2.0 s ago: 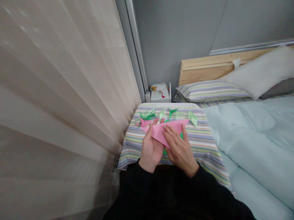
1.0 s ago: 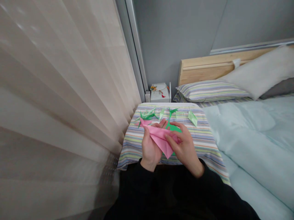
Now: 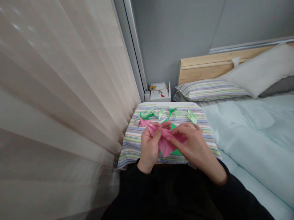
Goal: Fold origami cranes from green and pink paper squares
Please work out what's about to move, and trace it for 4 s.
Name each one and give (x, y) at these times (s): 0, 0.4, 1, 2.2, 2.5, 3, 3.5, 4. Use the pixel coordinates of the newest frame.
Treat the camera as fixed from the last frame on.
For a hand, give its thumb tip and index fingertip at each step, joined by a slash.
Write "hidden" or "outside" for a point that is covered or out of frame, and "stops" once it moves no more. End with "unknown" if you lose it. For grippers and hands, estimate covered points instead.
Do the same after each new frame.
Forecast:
pink paper square: (166, 141) (169, 141) (178, 140) (183, 142) (183, 140) (185, 144) (188, 144) (190, 144)
left hand: (163, 126)/(161, 126) (157, 123)/(161, 125) (165, 135)/(166, 134) (169, 136)/(168, 135) (170, 134)/(166, 130) (170, 141)/(169, 142) (169, 138)/(165, 140) (173, 137)/(171, 136)
right hand: (167, 134)/(171, 138) (169, 134)/(171, 140) (176, 135)/(173, 141) (172, 139)/(173, 144) (173, 137)/(174, 142) (175, 140)/(176, 146) (178, 139)/(178, 146) (176, 139)/(178, 147)

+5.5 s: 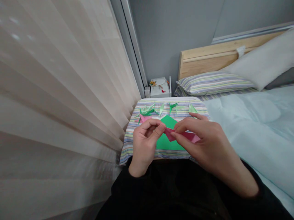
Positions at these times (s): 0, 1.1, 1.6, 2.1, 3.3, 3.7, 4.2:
pink paper square: (184, 136) (173, 134) (173, 135) (174, 135) (171, 134) (172, 135) (172, 136)
right hand: (172, 131)/(176, 139) (167, 124)/(168, 126) (167, 125)/(168, 128) (167, 125)/(169, 128) (166, 125)/(169, 123) (166, 126)/(168, 129) (166, 127)/(169, 131)

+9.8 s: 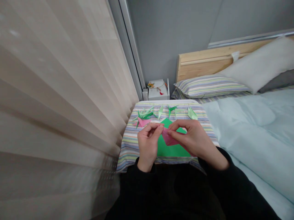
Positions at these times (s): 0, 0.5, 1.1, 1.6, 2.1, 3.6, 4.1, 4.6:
pink paper square: (171, 138) (175, 145) (186, 160) (172, 146) (177, 149) (173, 140) (173, 139) (176, 140)
left hand: (163, 126)/(163, 126) (163, 126)/(162, 127) (169, 133)/(167, 134) (160, 126)/(159, 128) (167, 136)/(170, 131) (166, 136)/(165, 135) (169, 138)/(164, 138) (171, 139)/(163, 135)
right hand: (168, 131)/(170, 137) (169, 137)/(171, 133) (168, 139)/(172, 147) (170, 140)/(174, 143) (171, 137)/(175, 142) (171, 136)/(173, 142) (171, 136)/(173, 142) (170, 138)/(171, 141)

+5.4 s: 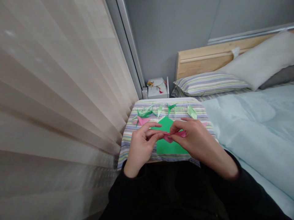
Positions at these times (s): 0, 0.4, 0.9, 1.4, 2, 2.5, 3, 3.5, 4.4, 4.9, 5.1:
pink paper square: (176, 135) (177, 135) (175, 134) (170, 139) (174, 146) (178, 153) (176, 150) (167, 140) (175, 137) (182, 146) (193, 131)
left hand: (165, 133)/(161, 127) (166, 133)/(162, 134) (162, 131)/(160, 132) (163, 131)/(162, 133) (162, 129)/(160, 134) (164, 131)/(164, 137) (162, 129)/(163, 135) (160, 131)/(157, 130) (170, 135)/(164, 123) (167, 148)/(167, 150) (167, 141)/(169, 142)
right hand: (170, 134)/(172, 138) (171, 131)/(172, 138) (170, 131)/(170, 137) (169, 134)/(171, 139) (170, 138)/(174, 134) (166, 140)/(168, 133) (170, 143)/(170, 134) (172, 140)/(174, 139) (178, 127)/(179, 132) (176, 138)/(180, 140) (183, 124)/(177, 123)

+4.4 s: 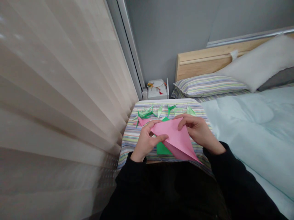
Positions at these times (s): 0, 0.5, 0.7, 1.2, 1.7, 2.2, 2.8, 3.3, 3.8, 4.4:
pink paper square: (175, 137) (182, 146) (192, 131) (196, 123) (195, 129) (179, 120) (174, 132) (173, 135) (179, 136) (175, 134)
left hand: (170, 135)/(164, 123) (167, 147)/(167, 150) (168, 141)/(169, 142) (167, 119)/(163, 116) (186, 119)/(187, 118) (165, 121)/(166, 121) (166, 123)/(166, 126) (166, 122)/(166, 128) (166, 124)/(164, 129) (169, 127)/(168, 128)
right hand: (178, 128)/(179, 132) (176, 139)/(180, 140) (183, 124)/(177, 124) (170, 122)/(173, 123) (170, 126)/(170, 125) (186, 126)/(183, 121) (179, 131)/(178, 131) (180, 131)/(179, 132) (182, 128)/(181, 125) (179, 128)/(182, 129)

